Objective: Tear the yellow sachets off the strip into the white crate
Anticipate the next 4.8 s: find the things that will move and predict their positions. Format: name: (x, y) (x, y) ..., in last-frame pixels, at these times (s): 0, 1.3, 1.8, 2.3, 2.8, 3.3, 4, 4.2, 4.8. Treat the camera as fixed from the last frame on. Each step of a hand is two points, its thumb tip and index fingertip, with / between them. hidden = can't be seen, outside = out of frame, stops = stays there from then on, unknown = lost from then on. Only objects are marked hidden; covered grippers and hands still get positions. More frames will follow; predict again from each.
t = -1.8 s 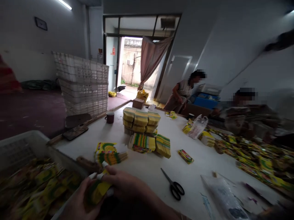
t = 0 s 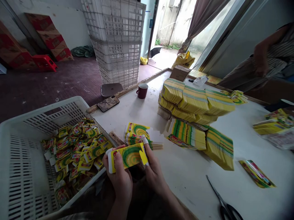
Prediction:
yellow and green paper carton: (127, 157) (142, 172) (139, 172) (139, 174) (137, 171) (138, 168) (140, 163) (141, 163) (138, 163)
left hand: (117, 153)/(113, 151) (142, 166)/(141, 152) (138, 164)/(139, 154) (137, 163)/(139, 151) (136, 160)/(135, 148) (134, 156)/(134, 147) (143, 165)/(135, 148) (142, 168)/(137, 148) (139, 169)/(133, 147)
right hand: (140, 158)/(144, 139) (145, 165)/(144, 163) (146, 167)/(145, 162) (142, 159)/(147, 161) (141, 160)/(143, 155) (141, 160)/(140, 152) (145, 155)/(148, 155) (144, 155)/(147, 155) (144, 157)/(147, 160)

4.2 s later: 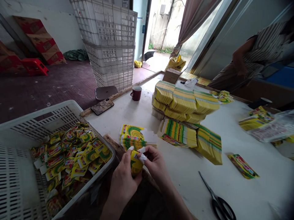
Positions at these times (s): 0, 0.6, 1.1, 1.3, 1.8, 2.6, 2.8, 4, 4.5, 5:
yellow and green paper carton: (136, 163) (133, 164) (132, 164) (132, 166) (132, 156) (126, 154) (126, 155) (125, 154) (76, 156) hidden
left hand: (137, 169)/(132, 149) (134, 170)/(127, 149) (131, 172)/(126, 150) (131, 173)/(131, 154) (133, 164)/(125, 151) (121, 153)/(120, 151) (123, 155)/(122, 154) (122, 155)/(123, 154) (79, 153)/(54, 160) (94, 151)/(82, 150)
right hand: (137, 155)/(141, 155) (138, 157)/(141, 160) (137, 169)/(129, 162) (140, 170)/(130, 154) (141, 161)/(143, 142) (142, 162)/(134, 153) (146, 163)/(134, 154) (133, 162)/(141, 139) (143, 141)/(144, 130) (145, 141)/(140, 131)

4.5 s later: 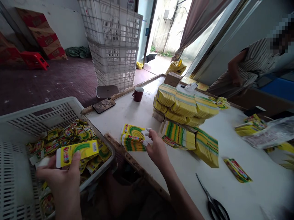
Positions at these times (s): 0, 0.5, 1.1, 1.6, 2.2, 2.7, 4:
yellow and green paper carton: (135, 131) (132, 132) (102, 157) (103, 157) (115, 154) (116, 159) (121, 157)
left hand: (81, 150)/(55, 156) (97, 149)/(84, 147) (90, 164)/(105, 147) (79, 168)/(105, 147) (112, 153)/(111, 150) (108, 152)/(109, 151) (129, 165)/(119, 147)
right hand: (144, 141)/(145, 131) (145, 142)/(141, 131) (121, 167)/(124, 150) (108, 176)/(112, 157) (124, 161)/(121, 152) (124, 157)/(123, 163) (137, 155)/(144, 132)

